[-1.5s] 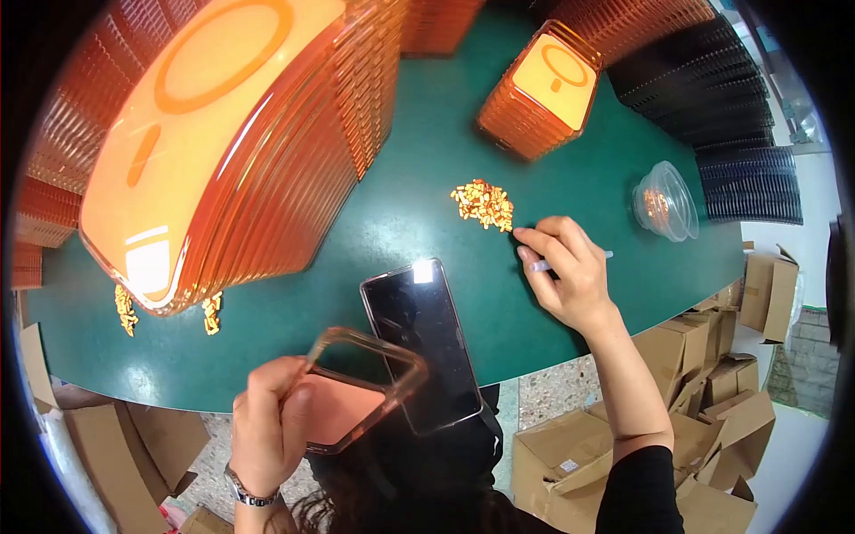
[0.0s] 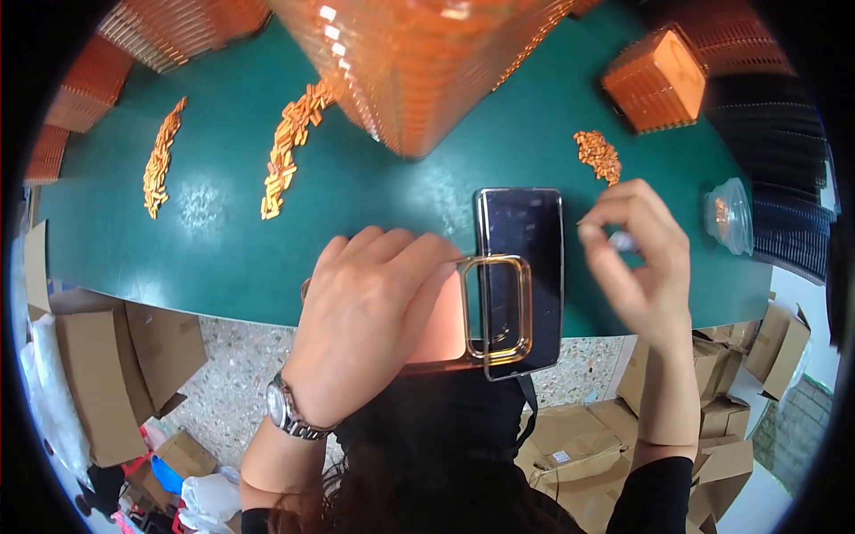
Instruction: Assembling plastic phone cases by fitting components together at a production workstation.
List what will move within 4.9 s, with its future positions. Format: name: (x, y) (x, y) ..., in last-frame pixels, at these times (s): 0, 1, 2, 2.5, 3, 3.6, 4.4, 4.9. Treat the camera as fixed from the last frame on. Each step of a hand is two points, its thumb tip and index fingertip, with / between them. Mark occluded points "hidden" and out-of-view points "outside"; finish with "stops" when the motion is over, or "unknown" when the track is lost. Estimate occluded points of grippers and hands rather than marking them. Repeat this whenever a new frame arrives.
orange phone case with clear rim: (434, 315) (437, 324) (453, 319) (396, 369) (343, 397) (320, 353) (345, 342) (353, 343)
pale blue pen-like tool: (623, 242) (545, 277) (579, 267) (490, 283) (417, 237) (399, 221) (425, 264) (428, 264)
left hand: (438, 273)/(440, 264) (448, 265)/(431, 266) (459, 269)/(437, 270) (370, 338)/(375, 316) (329, 372)/(333, 351) (300, 322)/(297, 313) (313, 301)/(307, 297) (339, 293)/(309, 301)
right hand: (591, 235)/(594, 227) (492, 274)/(491, 258) (504, 276)/(495, 243) (439, 273)/(415, 219) (374, 261)/(325, 225) (374, 227)/(364, 221) (370, 291)/(364, 277) (378, 284)/(368, 271)

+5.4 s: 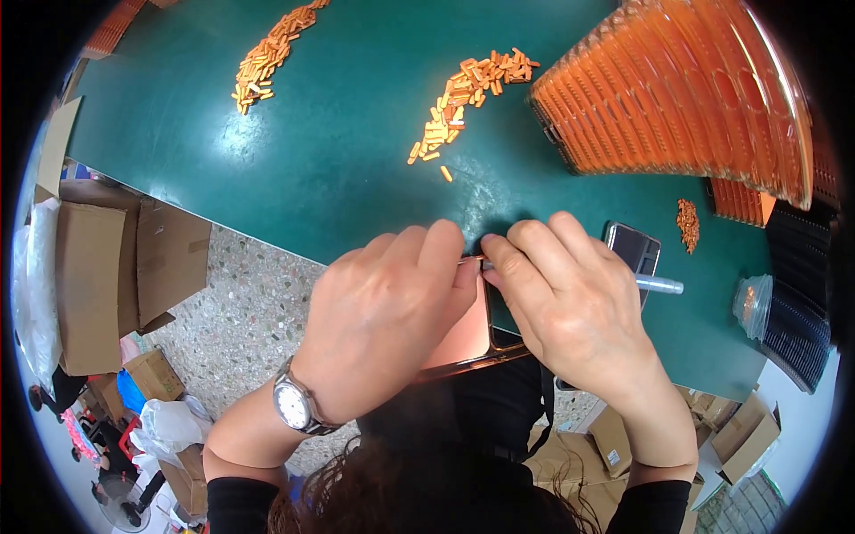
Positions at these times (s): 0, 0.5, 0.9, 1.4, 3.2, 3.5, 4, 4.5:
orange phone case with clear rim: (464, 327) (505, 330) (540, 332) (505, 341) (444, 330) (443, 332) (446, 326) (454, 340)
pale blue pen-like tool: (588, 275) (540, 276) (357, 78) (386, 92) (566, 279) (563, 283) (562, 278) (679, 318)
left hand: (465, 268)/(430, 273) (468, 287)/(450, 283) (472, 293)/(465, 271) (454, 299)/(453, 277) (444, 278)/(416, 274) (437, 280)/(413, 277) (437, 274)/(412, 272) (432, 369)/(438, 299)
right hand: (502, 281)/(497, 244) (467, 268)/(455, 206) (298, 84)/(306, 77) (345, 108)/(351, 97) (499, 280)/(505, 257) (479, 283)/(501, 283) (482, 283)/(491, 274) (511, 336)/(523, 314)

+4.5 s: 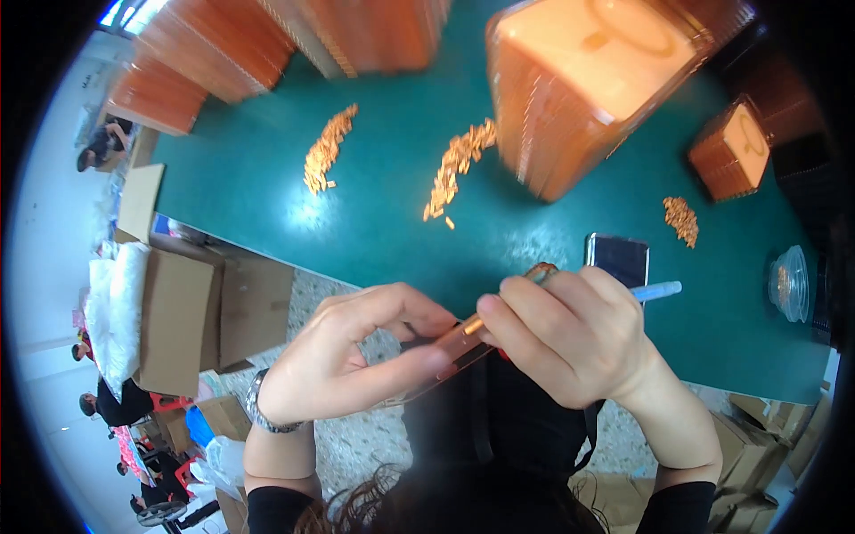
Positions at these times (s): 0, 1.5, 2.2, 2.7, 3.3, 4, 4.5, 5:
orange phone case with clear rim: (461, 340) (742, 136) stops
pale blue pen-like tool: (641, 292) (737, 231) stops
left hand: (434, 352)/(440, 305) (605, 55)/outside (528, 104)/outside (522, 142)/outside (541, 131)/outside (507, 156)/outside (517, 129)/outside (527, 137)/outside
right hand: (496, 329)/(482, 299) (723, 193)/(733, 176) (723, 197)/(728, 183) (724, 197)/(728, 184) (724, 198)/(727, 186) stops

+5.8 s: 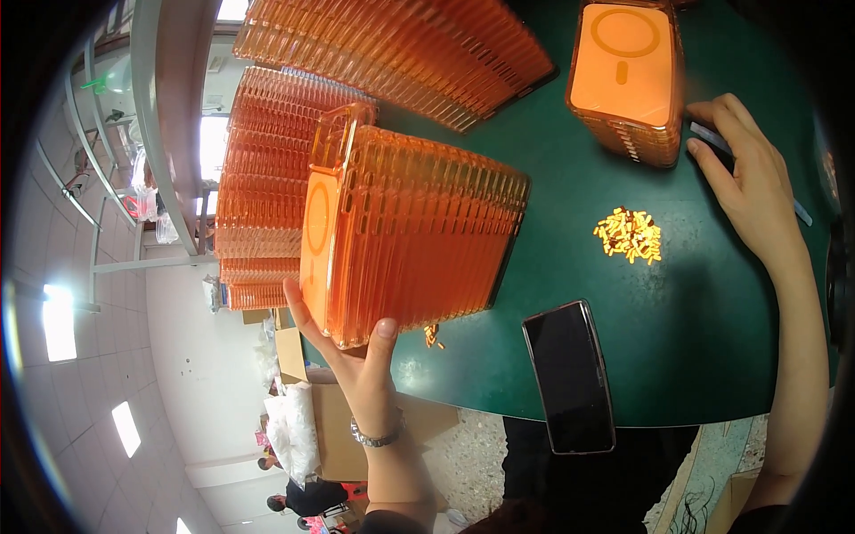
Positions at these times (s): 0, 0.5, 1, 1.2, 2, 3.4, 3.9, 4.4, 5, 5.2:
orange phone case with clear rim: (318, 227) (318, 227) (318, 227) (318, 227) (560, 360) (446, 425) (449, 413) (472, 413) stops
pale blue pen-like tool: (748, 168) (749, 168) (750, 171) (746, 171) (746, 158) (414, 318) (474, 363) (519, 361) (534, 360) (538, 359)
left hand: (383, 315)/(286, 280) (344, 329)/(298, 284) (319, 375)/(267, 333) (504, 390)/(483, 349) (513, 385)/(533, 295) (492, 396)/(494, 378) (475, 383)/(474, 382) (478, 378)/(468, 378) (486, 377)/(472, 381) (487, 377)/(472, 381)
right hand: (702, 138)/(699, 115) (701, 137)/(700, 112) (700, 141)/(699, 118) (689, 143)/(689, 119) (704, 135)/(703, 111) (402, 328)/(404, 323) (474, 369)/(463, 364) (503, 375)/(489, 369) (511, 378)/(492, 356) (513, 379)/(500, 363)

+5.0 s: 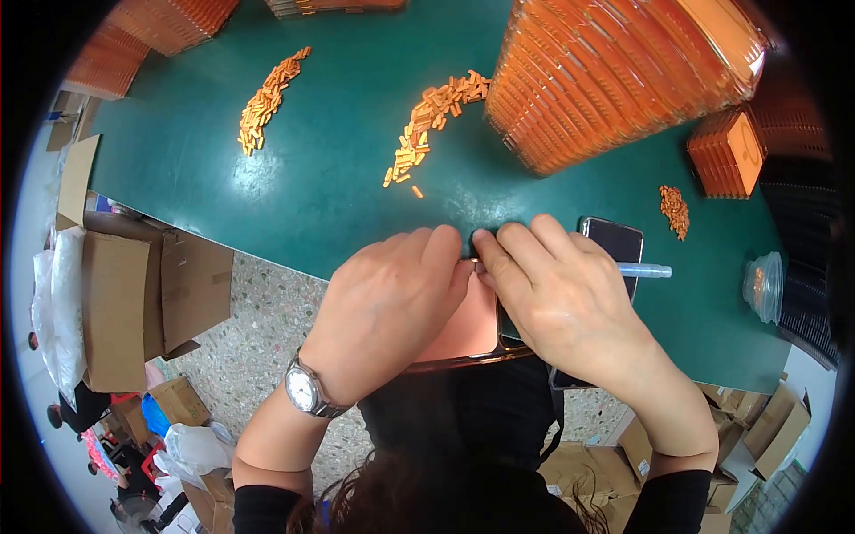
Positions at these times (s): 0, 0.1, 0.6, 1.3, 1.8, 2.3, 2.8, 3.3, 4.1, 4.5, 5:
orange phone case with clear rim: (468, 318) (467, 315) (464, 314) (465, 312) (437, 334) (406, 329) (409, 329) (423, 331) (446, 328) (491, 353) (538, 332)
pale blue pen-like tool: (577, 268) (574, 269) (578, 267) (574, 259) (528, 227) (501, 212) (495, 230) (532, 266) (571, 269) (697, 291) (678, 293)
small orange button piece: (417, 191) (417, 191) (417, 191) (417, 191) (417, 191) (417, 191) (439, 231) hidden hidden hidden hidden
left hand: (454, 269)/(434, 269) (455, 270)/(434, 270) (451, 269)/(443, 260) (448, 269)/(443, 264) (442, 292)/(428, 289) (435, 289)/(406, 288) (428, 278)/(405, 275) (429, 273)/(404, 270) (437, 270)/(412, 271) (436, 279)/(447, 277) (485, 278)/(488, 279)
right hand: (503, 282)/(491, 241) (502, 284)/(494, 256) (507, 271)/(496, 229) (505, 277)/(491, 237) (460, 214)/(464, 193) (449, 207)/(449, 196) (473, 230)/(474, 222) (474, 276)/(466, 262) (473, 282)/(470, 255) (662, 260)/(666, 233) (651, 272)/(650, 240)

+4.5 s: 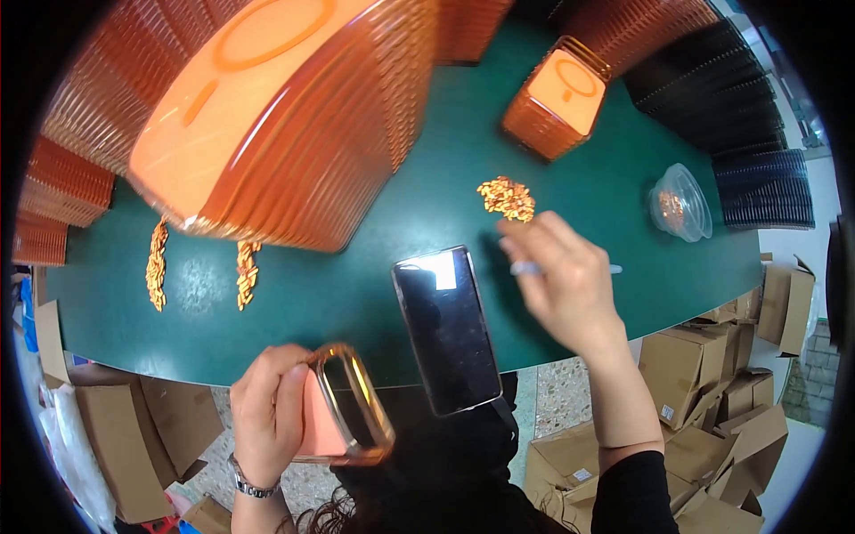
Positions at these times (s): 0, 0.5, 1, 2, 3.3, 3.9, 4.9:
orange phone case with clear rim: (327, 411) (362, 392) (372, 391) (387, 384) (391, 385) (385, 388) (566, 82)
pale blue pen-like tool: (564, 268) (559, 274) (558, 253) (544, 255) (455, 304) (460, 300) (612, 197)
left hand: (296, 363)/(302, 360) (341, 347)/(344, 346) (347, 346)/(348, 343) (361, 343)/(359, 337) (367, 340)/(346, 344) (346, 354)/(335, 349) (302, 114)/outside
right hand: (511, 257)/(498, 231) (522, 266)/(501, 239) (514, 254)/(508, 244) (520, 257)/(518, 249) (406, 333)/(390, 308) (392, 336)/(380, 315) (577, 175)/(602, 131)

